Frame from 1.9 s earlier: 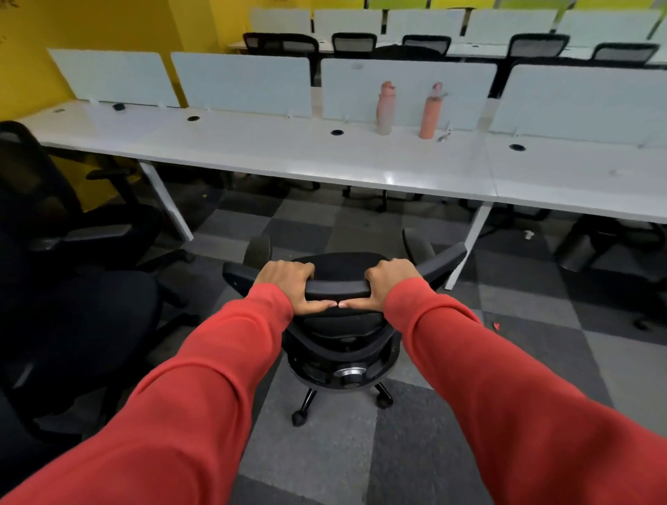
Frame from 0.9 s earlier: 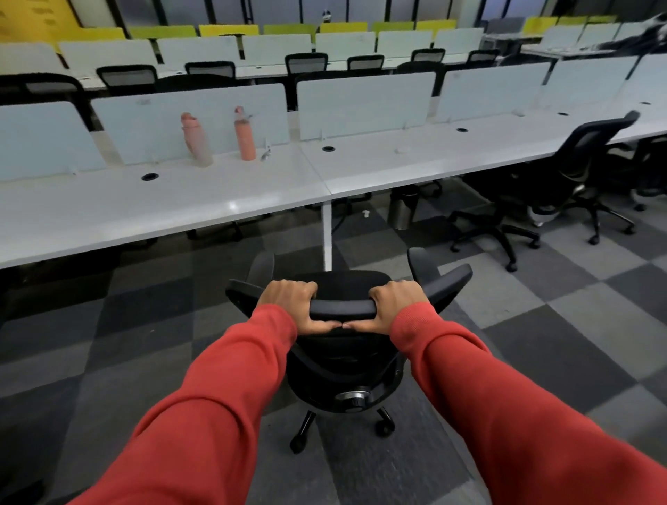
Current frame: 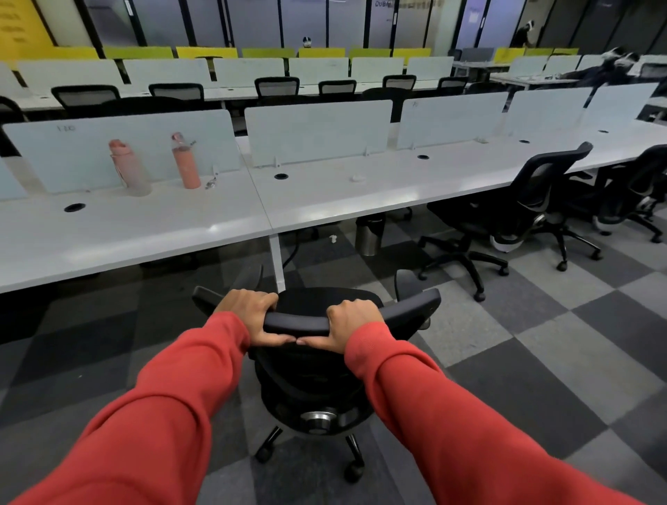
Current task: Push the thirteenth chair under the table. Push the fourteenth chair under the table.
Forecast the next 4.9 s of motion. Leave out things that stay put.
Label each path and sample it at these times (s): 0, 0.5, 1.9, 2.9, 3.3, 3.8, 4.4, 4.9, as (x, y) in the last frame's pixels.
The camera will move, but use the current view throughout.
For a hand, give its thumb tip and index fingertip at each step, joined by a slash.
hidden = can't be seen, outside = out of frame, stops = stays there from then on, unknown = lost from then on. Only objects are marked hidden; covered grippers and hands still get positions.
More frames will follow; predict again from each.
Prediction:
black mesh-back office chair: (316, 362) (385, 312) (463, 243) (433, 210) (433, 201) (439, 200) (448, 209) (448, 209)
left hand: (293, 338)/(271, 309) (372, 288)/(343, 270) (454, 227)/(424, 224) (431, 196)/(408, 194) (425, 189)/(402, 187) (427, 188)/(403, 185) (387, 179)/(357, 185) (308, 268)/(273, 274)
right hand: (301, 342)/(341, 327) (376, 292)/(403, 280) (455, 228)/(453, 221) (436, 193)/(434, 188) (430, 188)/(429, 183) (430, 185)/(423, 182) (378, 181)/(369, 176) (314, 260)/(286, 255)

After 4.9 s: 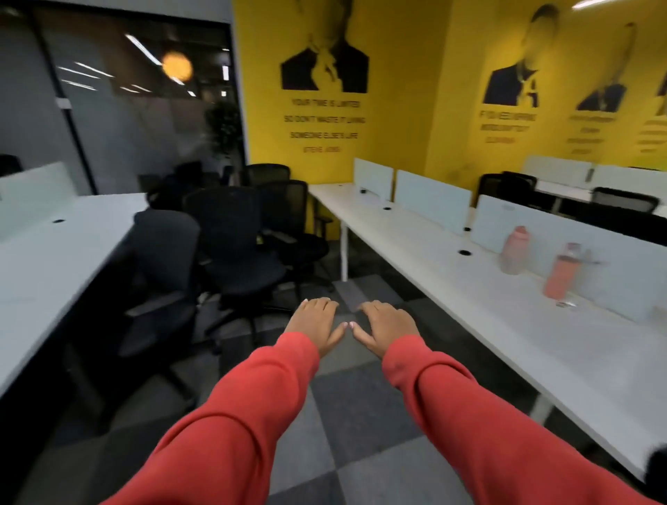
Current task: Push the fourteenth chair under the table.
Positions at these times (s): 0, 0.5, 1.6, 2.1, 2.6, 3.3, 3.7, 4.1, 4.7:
grey office chair: (162, 292) (162, 292) (162, 292) (162, 292) (162, 292) (153, 279) (148, 294) (138, 311) (165, 327)
left hand: (340, 322)/(330, 302) (242, 318)/(235, 306) (217, 246)/(212, 243) (206, 236)/(204, 235) (209, 225)/(204, 220) (198, 221)/(188, 219) (192, 223)/(176, 222) (196, 230)/(187, 232) (211, 236)/(203, 247)
right hand: (344, 322)/(353, 308) (241, 309)/(251, 298) (218, 243)/(223, 240) (204, 231)/(208, 227) (210, 219)/(211, 218) (199, 214)/(196, 214) (198, 221)/(192, 219) (198, 225)/(185, 219) (211, 239)/(202, 237)

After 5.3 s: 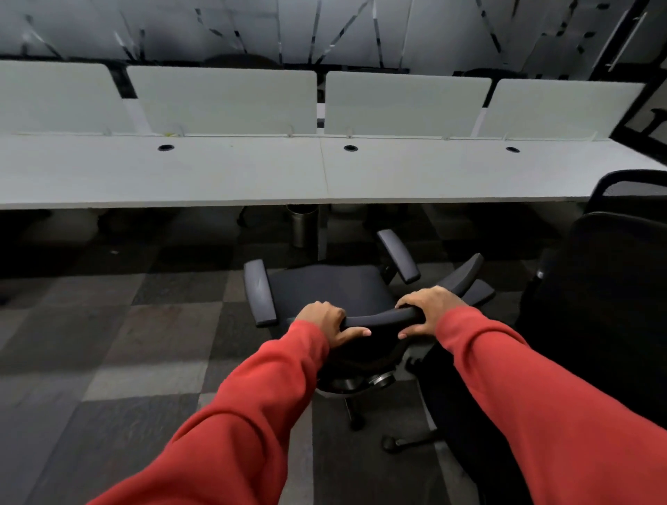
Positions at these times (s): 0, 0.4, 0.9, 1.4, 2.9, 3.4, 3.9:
grey office chair: (354, 318) (321, 347) (309, 364) (302, 362) (118, 348) (30, 331) outside
left hand: (368, 333)/(331, 328) (344, 394)/(298, 397) (366, 429)/(325, 410) (320, 428)/(282, 398) (37, 359)/(12, 347) outside outside
right hand: (396, 335)/(397, 309) (382, 387)/(375, 351) (373, 419)/(352, 384) (323, 415)/(321, 380) (58, 348)/(94, 315) outside outside

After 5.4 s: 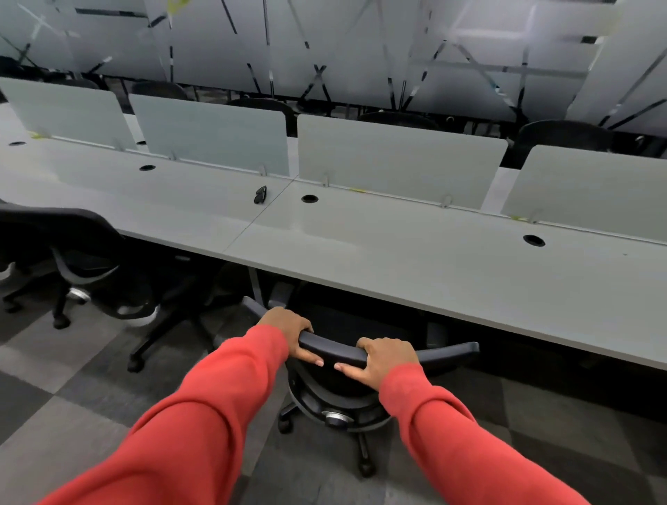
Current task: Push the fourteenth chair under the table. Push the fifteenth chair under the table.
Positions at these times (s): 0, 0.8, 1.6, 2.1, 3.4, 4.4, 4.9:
grey office chair: (344, 370) (305, 322) (349, 321) hidden hidden hidden hidden
left hand: (322, 364)/(310, 333) (326, 292)/(305, 295) outside/(648, 413) outside outside outside outside
right hand: (337, 367)/(361, 349) (330, 303)/(345, 288) outside outside unknown

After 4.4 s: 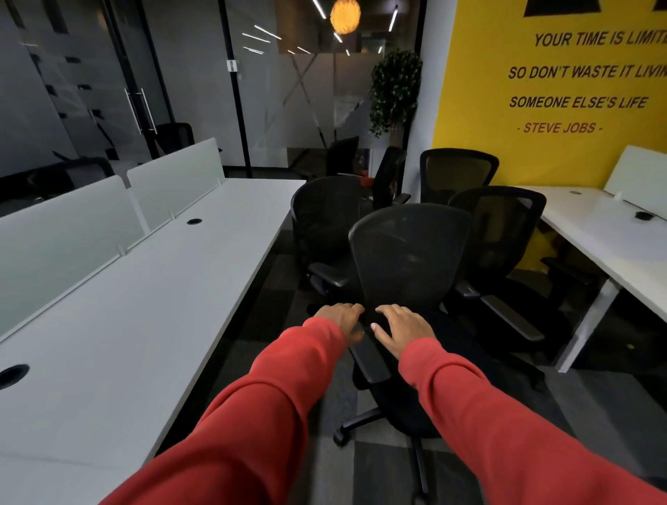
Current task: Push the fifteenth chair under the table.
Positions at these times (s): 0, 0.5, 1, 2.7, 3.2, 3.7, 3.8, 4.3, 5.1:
black mesh-back office chair: (415, 307) (415, 307) (415, 307) (401, 303) (390, 370) (407, 426) (408, 435) (445, 490) outside
left hand: (363, 330)/(360, 305) (344, 291)/(345, 273) (349, 256)/(350, 245) (343, 259)/(347, 239) unknown
right hand: (373, 323)/(378, 307) (347, 283)/(353, 273) (356, 250)/(358, 241) (346, 258)/(350, 256) (339, 280)/(353, 277) (348, 328)/(370, 334) (354, 343)/(379, 345) (438, 495)/(480, 489) outside

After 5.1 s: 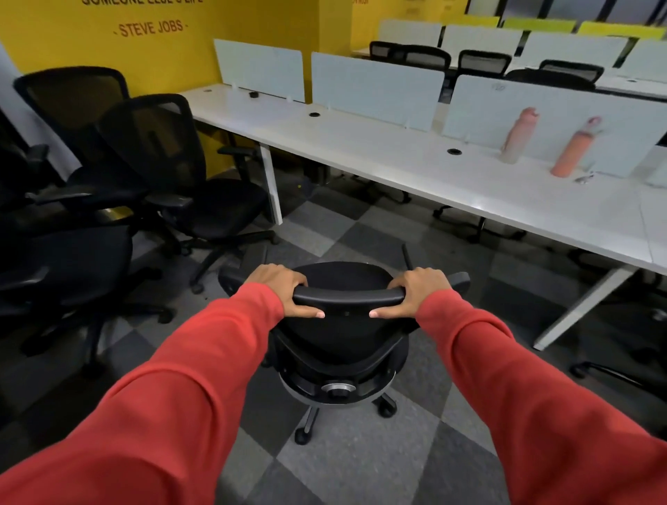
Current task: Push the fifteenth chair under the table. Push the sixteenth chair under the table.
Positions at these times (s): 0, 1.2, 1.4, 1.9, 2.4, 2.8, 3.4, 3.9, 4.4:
black mesh-back office chair: (342, 338) (416, 298) (435, 283) (477, 251) (484, 222) (492, 209) (505, 208) (488, 217) hidden
left hand: (324, 315)/(304, 293) (417, 271)/(403, 250) (437, 259)/(420, 240) (473, 228)/(455, 217) (483, 202)/(470, 193) (492, 192)/(479, 183) (505, 175)/(490, 178) (421, 164)/(415, 150) (258, 169)/(243, 158)
right hand: (369, 313)/(387, 291) (440, 281)/(464, 277) (460, 266)/(481, 265) (493, 236)/(510, 235) (503, 206)/(518, 207) (516, 186)/(526, 195) (523, 179)/(525, 190) (434, 153)/(434, 146) (272, 153)/(268, 142)

